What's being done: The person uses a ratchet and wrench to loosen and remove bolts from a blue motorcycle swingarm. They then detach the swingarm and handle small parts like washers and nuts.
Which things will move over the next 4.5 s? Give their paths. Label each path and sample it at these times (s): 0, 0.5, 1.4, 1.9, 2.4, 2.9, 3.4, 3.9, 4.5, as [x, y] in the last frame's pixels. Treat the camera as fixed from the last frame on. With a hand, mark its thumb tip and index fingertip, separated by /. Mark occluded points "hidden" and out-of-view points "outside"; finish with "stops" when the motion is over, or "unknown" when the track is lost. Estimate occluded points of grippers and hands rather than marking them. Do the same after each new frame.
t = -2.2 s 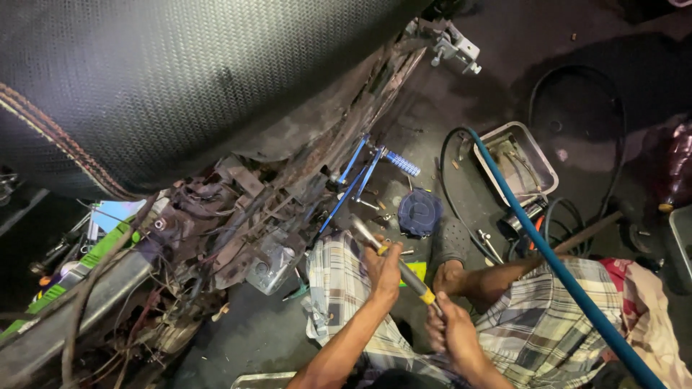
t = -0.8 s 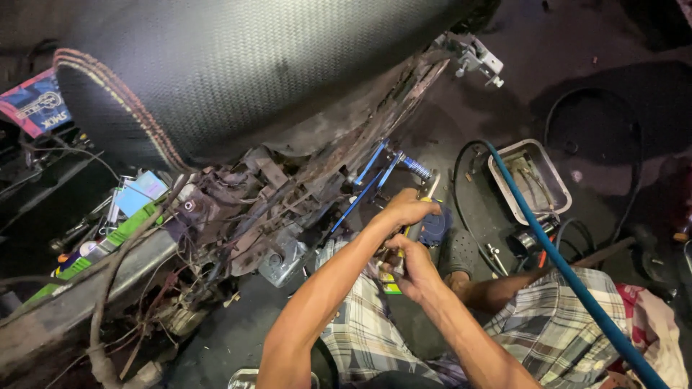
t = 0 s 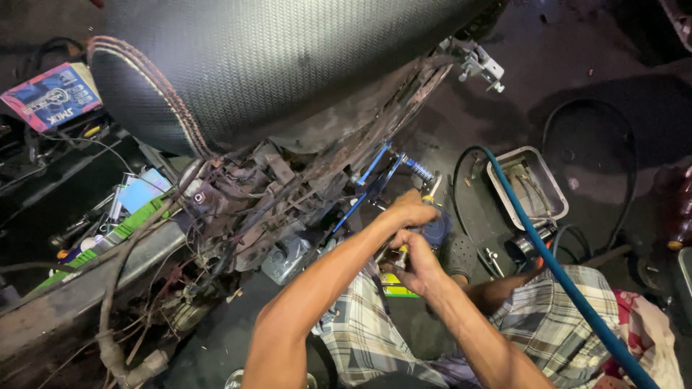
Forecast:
left hand: [438, 216]/[423, 206] [440, 213]/[423, 206] [431, 213]/[420, 204] [440, 212]/[421, 204] [432, 225]/[423, 215] [432, 226]/[425, 208] [429, 208]/[419, 201] [388, 203]/[385, 179] [386, 191]/[386, 168]
right hand: [389, 245]/[387, 239] [392, 245]/[391, 239] [389, 244]/[390, 238] [387, 241]/[392, 234] [389, 249]/[390, 241] [386, 237]/[402, 228] [384, 244]/[395, 229] [383, 237]/[384, 238] [389, 235]/[393, 230]

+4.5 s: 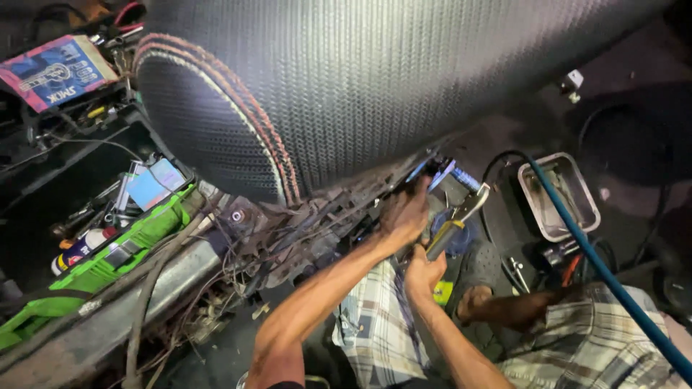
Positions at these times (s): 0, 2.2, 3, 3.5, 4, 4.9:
yellow-handled locking pliers: [454, 224] [442, 213] [467, 185] [500, 163] [537, 153] [515, 222]
blue and silver ribbed foot peg: [465, 179] [466, 189] [458, 196] [455, 189] [466, 181] [473, 187]
blue pedal lever: [440, 177] hidden [428, 195] [426, 184] [433, 176] [438, 173]
left hand: [428, 204]/[427, 178] [441, 178]/[426, 189] [411, 210]/[426, 198] [393, 203]/[408, 191] [414, 200]/[415, 179] [432, 194]/[422, 169]
right hand: [421, 247]/[426, 242] [411, 221]/[424, 193] [471, 174]/[468, 170] [526, 130]/[516, 124] [601, 99]/[580, 110] [539, 234]/[517, 234]

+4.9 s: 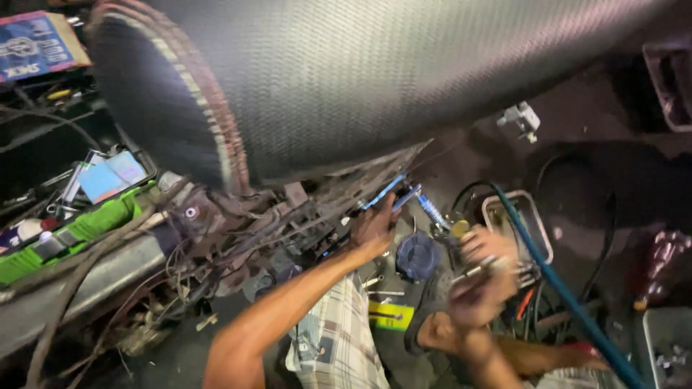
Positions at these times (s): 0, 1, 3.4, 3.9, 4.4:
yellow-handled locking pliers: [469, 251] [418, 258] [445, 219] [418, 258] [506, 189]
left hand: [399, 219]/[391, 195] [383, 222]/[381, 199] [395, 218]/[392, 209] stops
right hand: [490, 264]/[471, 263] [378, 283]/[390, 279] [458, 198]/[455, 205] [415, 296]/[399, 283] [530, 202]/[521, 180]

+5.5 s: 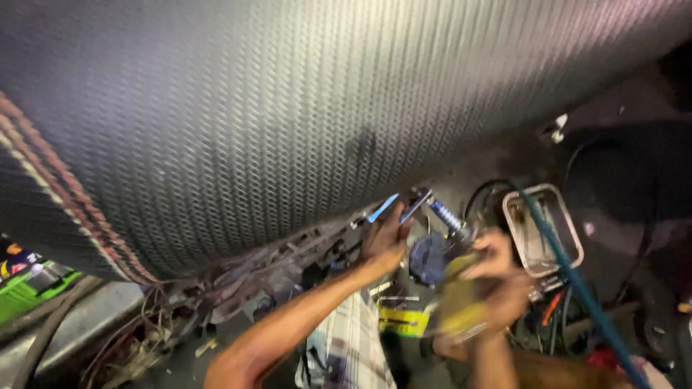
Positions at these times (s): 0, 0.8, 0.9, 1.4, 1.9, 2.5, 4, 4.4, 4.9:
yellow-handled locking pliers: [463, 292] [429, 248] [466, 198] [511, 181] [426, 277] [438, 176] hidden hidden hidden
blue and silver ribbed foot peg: [447, 217] [445, 214] [452, 209] [445, 210] [446, 217] [443, 199] [451, 207] [439, 210] [448, 209]
blue pedal lever: [414, 207] [413, 208] [415, 206] [416, 204] [422, 208] [440, 205] [433, 208] stops
left hand: [408, 220]/[401, 200] [410, 221]/[405, 208] [412, 218]/[405, 203] [419, 217]/[397, 186] [434, 216]/[408, 184] [432, 211]/[406, 176] [428, 204]/[415, 191] [425, 202]/[419, 188] [424, 202]/[420, 192]
right hand: [535, 267]/[485, 235] [476, 274]/[439, 261] [462, 245]/[415, 241] [513, 168]/[495, 173] [447, 284]/[445, 255] [457, 186]/[447, 196] [438, 212]/[440, 201] [430, 214]/[430, 206] [437, 212]/[439, 207]

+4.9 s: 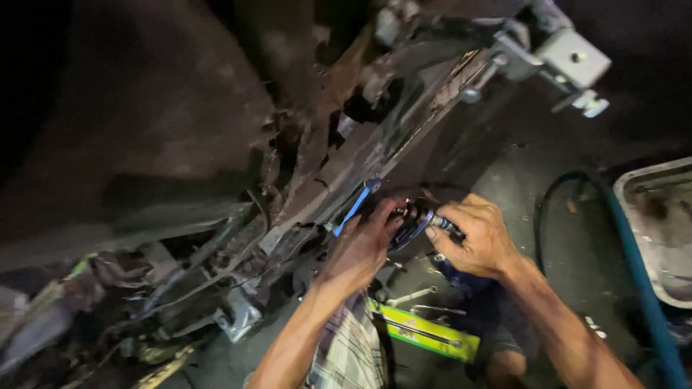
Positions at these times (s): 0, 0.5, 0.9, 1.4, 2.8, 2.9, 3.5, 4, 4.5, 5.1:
blue and silver ribbed foot peg: [446, 225] [445, 234] [446, 236] [445, 239] [445, 242] stops
left hand: [404, 217]/[405, 202] [418, 212]/[407, 203] [402, 211]/[412, 196] [401, 207]/[400, 198] [414, 205]/[412, 210] [410, 207]/[401, 217] [397, 217]/[394, 201] [399, 210]/[405, 211] [395, 211]/[395, 199] [398, 218]/[406, 206]
right hand: [426, 230]/[435, 221] [429, 238]/[435, 224] [432, 239]/[435, 222] [429, 240]/[434, 224] [426, 244]/[433, 230] [425, 244]/[432, 230] stops

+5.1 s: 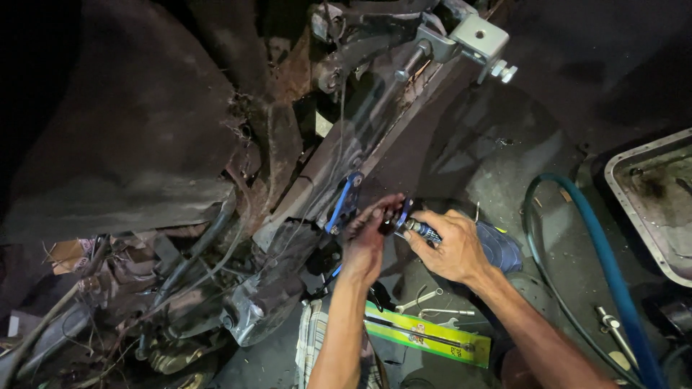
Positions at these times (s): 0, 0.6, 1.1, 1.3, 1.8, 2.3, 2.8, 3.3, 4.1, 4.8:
blue and silver ribbed foot peg: [423, 230] [425, 229] [426, 230] [425, 230] [423, 225] [420, 224] [421, 223] [427, 228] [461, 243] [501, 211]
blue pedal lever: [403, 213] [403, 213] [404, 213] [403, 215] [401, 214] [400, 212] [404, 209] [405, 210] [398, 210] [412, 173]
left hand: [380, 206]/[388, 195] [392, 204]/[386, 204] [388, 204]/[382, 202] [383, 205]/[382, 200] [376, 206]/[384, 194] [373, 205]/[378, 193] [376, 197]/[377, 192] [375, 201]/[383, 196] [376, 211]/[376, 194] [365, 241]/[356, 220]
right hand: [407, 235]/[412, 221] [406, 234]/[412, 220] [406, 235]/[414, 218] [409, 236]/[416, 219] [414, 235]/[418, 217] [405, 228]/[409, 211] [407, 232]/[409, 216] [410, 234]/[414, 217] [445, 250]/[451, 236] [484, 215]/[501, 202]

